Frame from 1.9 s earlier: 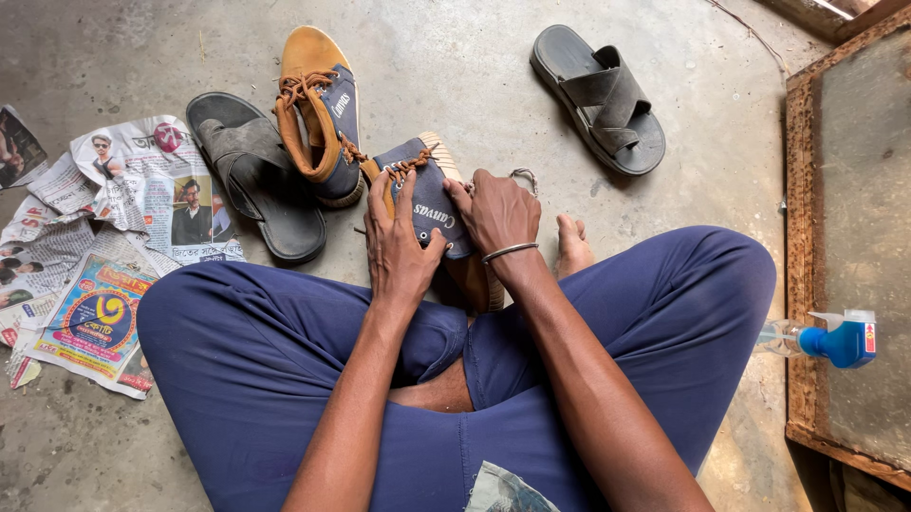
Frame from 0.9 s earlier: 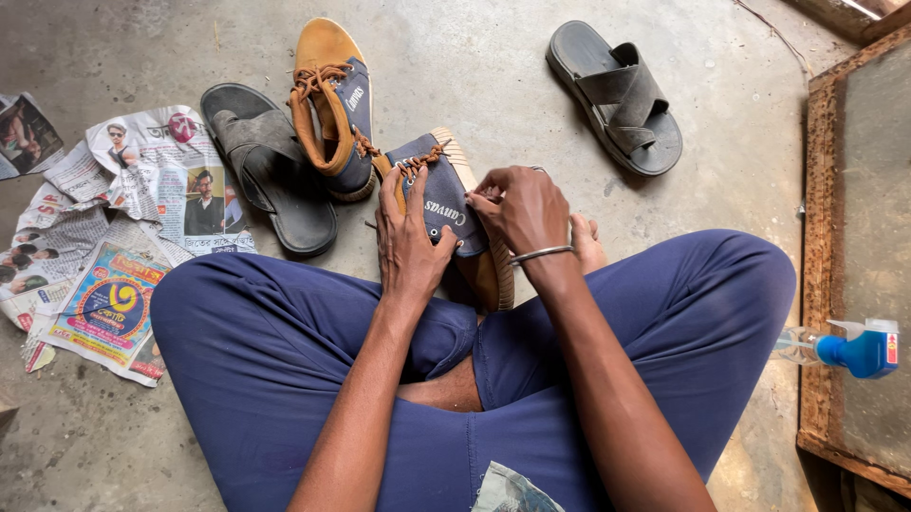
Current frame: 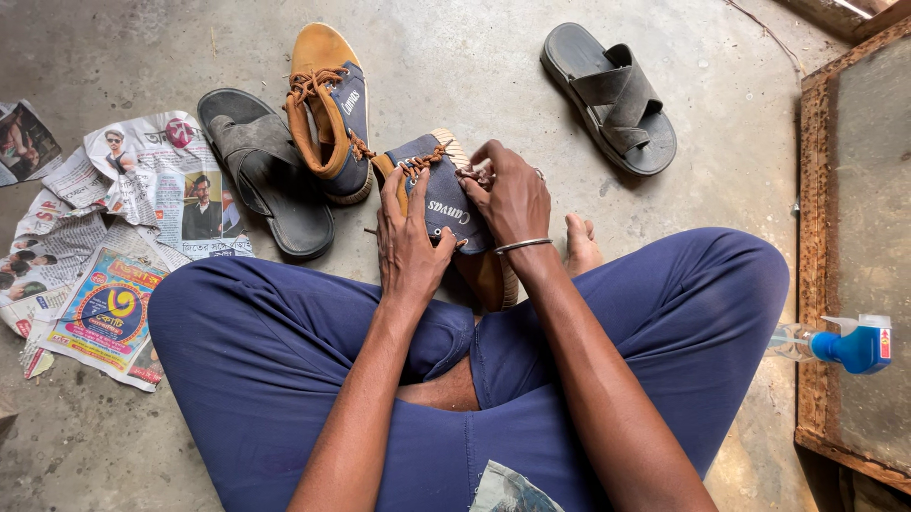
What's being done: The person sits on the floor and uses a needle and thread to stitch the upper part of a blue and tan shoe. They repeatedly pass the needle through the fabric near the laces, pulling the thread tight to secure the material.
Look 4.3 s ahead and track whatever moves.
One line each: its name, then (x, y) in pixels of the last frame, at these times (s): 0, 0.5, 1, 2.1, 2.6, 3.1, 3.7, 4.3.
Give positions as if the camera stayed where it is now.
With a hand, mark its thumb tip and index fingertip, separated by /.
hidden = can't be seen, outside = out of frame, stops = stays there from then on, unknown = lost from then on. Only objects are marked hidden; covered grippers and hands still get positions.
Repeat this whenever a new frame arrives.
needle and thread: (473, 172) (463, 177) hidden (468, 194) (490, 237) hidden hidden (485, 205)
right hand: (463, 179)/(478, 166) (463, 182)/(467, 176) (461, 203)/(452, 173) (468, 197)/(477, 189) (492, 237)/(500, 227) (478, 213)/(496, 210) (491, 212)/(508, 212) (484, 214)/(498, 208)

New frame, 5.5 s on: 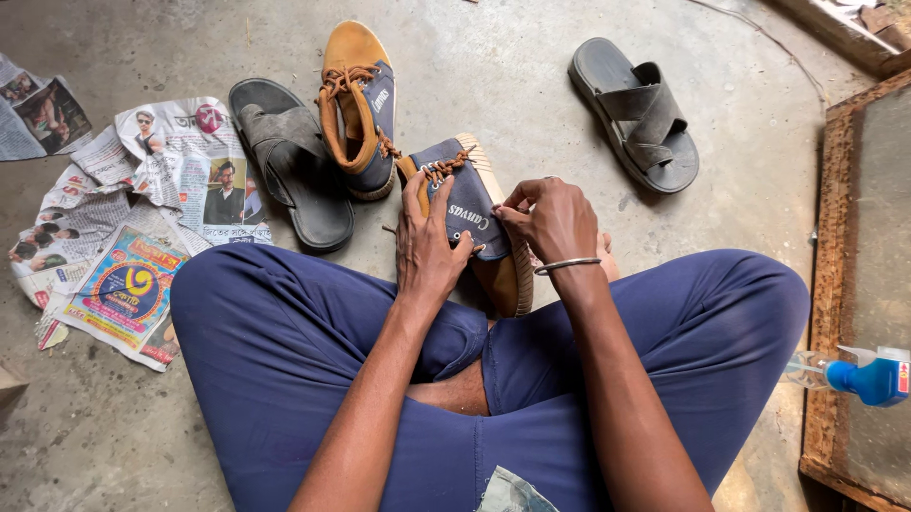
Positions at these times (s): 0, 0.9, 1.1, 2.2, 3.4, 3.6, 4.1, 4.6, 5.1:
needle and thread: (498, 208) (489, 187) (488, 176) (490, 168) (496, 183) (493, 176) stops
right hand: (496, 213)/(513, 209) (487, 190)/(502, 189) (485, 176)/(502, 176) (481, 171)/(499, 171) (487, 201)/(498, 167) (486, 191)/(501, 176) (486, 186)/(505, 162) (474, 167)/(499, 168) (480, 173)/(497, 181)

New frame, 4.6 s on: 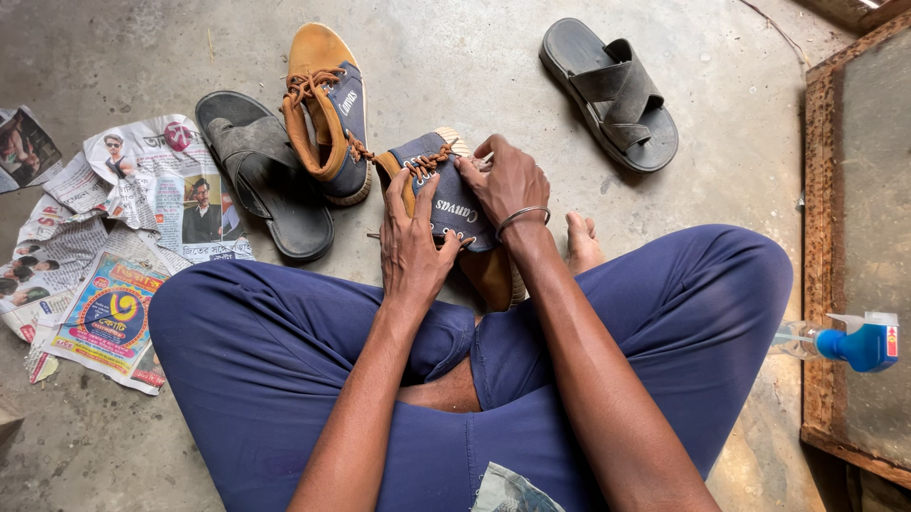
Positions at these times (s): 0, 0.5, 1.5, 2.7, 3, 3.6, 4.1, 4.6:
needle and thread: (474, 164) (474, 165) (474, 162) (481, 170) (475, 161) (479, 163) (500, 194) (499, 182)
right hand: (457, 161)/(483, 159) (464, 166)/(484, 173) (460, 156)/(481, 167) (469, 178)/(475, 163) (461, 162)/(484, 171) (463, 164)/(490, 169) (486, 206)/(509, 209) (477, 194)/(497, 190)

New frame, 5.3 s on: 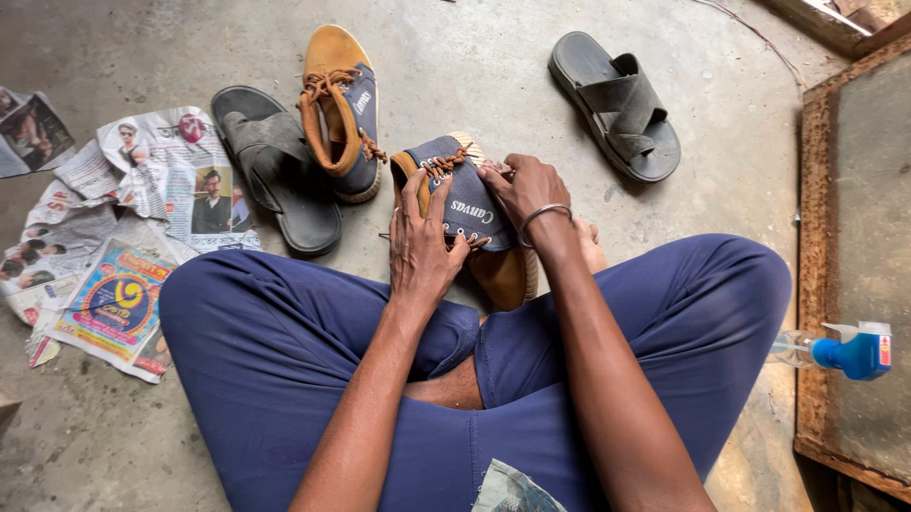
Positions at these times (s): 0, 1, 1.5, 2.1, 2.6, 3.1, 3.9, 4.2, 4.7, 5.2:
needle and thread: (495, 169) (491, 184) (484, 171) (505, 191) (493, 171) (491, 192) (489, 183) (489, 177) (494, 166) hidden
right hand: (480, 171)/(507, 186) (471, 197)/(501, 201) (467, 169)/(494, 203) (484, 200)/(517, 211) (475, 178)/(506, 163) (494, 198)/(504, 196) (489, 189)/(505, 192) (484, 180)/(494, 175) (480, 169)/(498, 161) (481, 179)/(475, 167)

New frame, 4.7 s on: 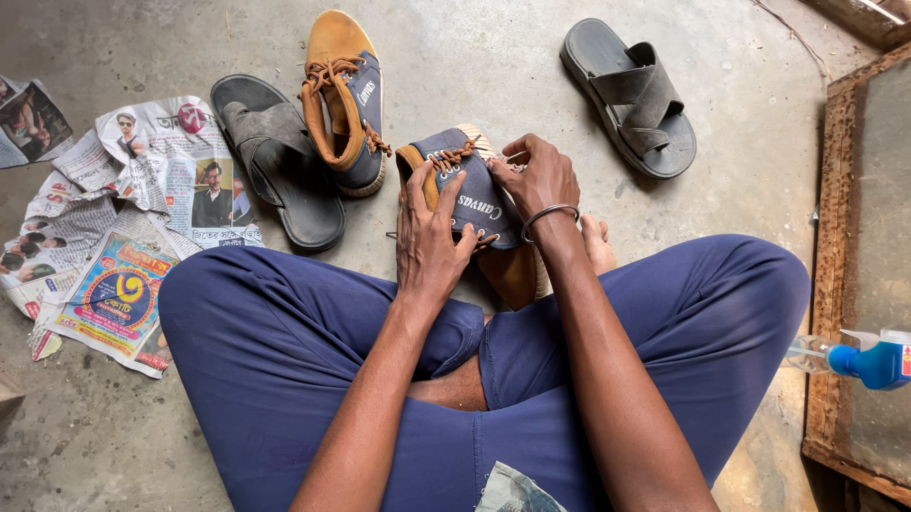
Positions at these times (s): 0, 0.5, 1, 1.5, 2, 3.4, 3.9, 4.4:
blue and tan canvas shoe: (477, 209) (475, 210) (477, 208) (473, 205) (473, 211) (444, 163) (461, 180) (456, 175)
left hand: (468, 229)/(459, 174) (465, 227)/(456, 173) (471, 228)/(456, 171) (470, 225)/(457, 170) (461, 220)/(448, 176) (457, 215)/(453, 211) (446, 208)/(404, 175) (440, 211)/(454, 201)
right hand: (491, 165)/(510, 158) (493, 176)/(486, 164) (498, 229)/(494, 184) (473, 207)/(486, 157) (505, 246)/(549, 267) (568, 230)/(573, 214) (519, 212)/(536, 208) (480, 225)/(481, 213)

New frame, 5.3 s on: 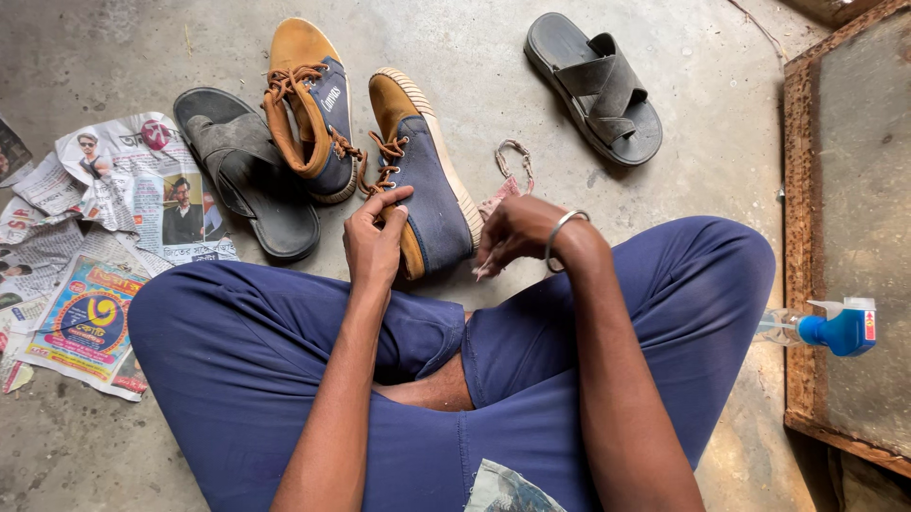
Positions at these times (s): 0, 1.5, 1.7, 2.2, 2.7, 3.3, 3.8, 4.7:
needle and thread: (481, 272) (460, 203) (463, 201) (460, 188) hidden hidden hidden (455, 178)
left hand: (403, 209)/(408, 190) (426, 208)/(391, 227) (425, 205)/(398, 216) (412, 205)/(410, 198) (437, 204)/(432, 168) (443, 212)/(438, 170) (442, 212)/(433, 177) (444, 209)/(439, 173)
right hand: (489, 272)/(480, 260) (444, 219)/(468, 205) (452, 216)/(474, 203) (453, 190)/(474, 189) (454, 192)/(490, 206) (448, 195)/(480, 202) (496, 198)/(504, 190) (459, 186)/(464, 181)

